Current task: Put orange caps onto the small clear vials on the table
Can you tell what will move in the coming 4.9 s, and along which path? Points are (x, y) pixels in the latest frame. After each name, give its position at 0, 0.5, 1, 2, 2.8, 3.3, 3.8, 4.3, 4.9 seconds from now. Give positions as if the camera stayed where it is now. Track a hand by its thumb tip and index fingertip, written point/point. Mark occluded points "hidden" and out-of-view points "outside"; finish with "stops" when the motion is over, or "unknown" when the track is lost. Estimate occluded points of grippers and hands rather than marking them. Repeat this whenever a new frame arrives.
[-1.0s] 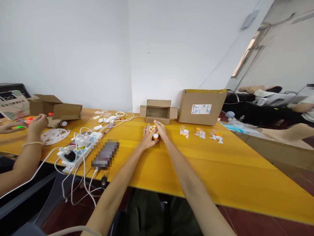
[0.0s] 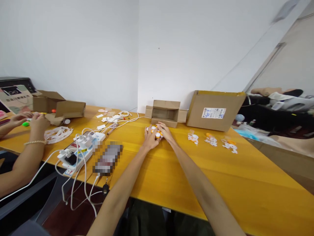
pile of small clear, white and orange plastic parts: (193, 138) (193, 138) (193, 138) (193, 138) (193, 138) (193, 138) (191, 136) (186, 136) (177, 147)
left hand: (160, 139)/(158, 128) (159, 137)/(158, 126) (160, 137)/(157, 125) (162, 135)/(157, 125) (161, 134)/(158, 125) (163, 136)/(164, 127) (171, 145)/(176, 142) (171, 145)/(174, 142) (174, 154)/(174, 145)
right hand: (156, 125)/(154, 126) (157, 122)/(154, 124) (160, 122)/(156, 124) (162, 121)/(157, 124) (167, 126)/(163, 125) (188, 140)/(187, 140) (186, 129)/(188, 128) (181, 136)/(182, 133) (176, 137)/(172, 138)

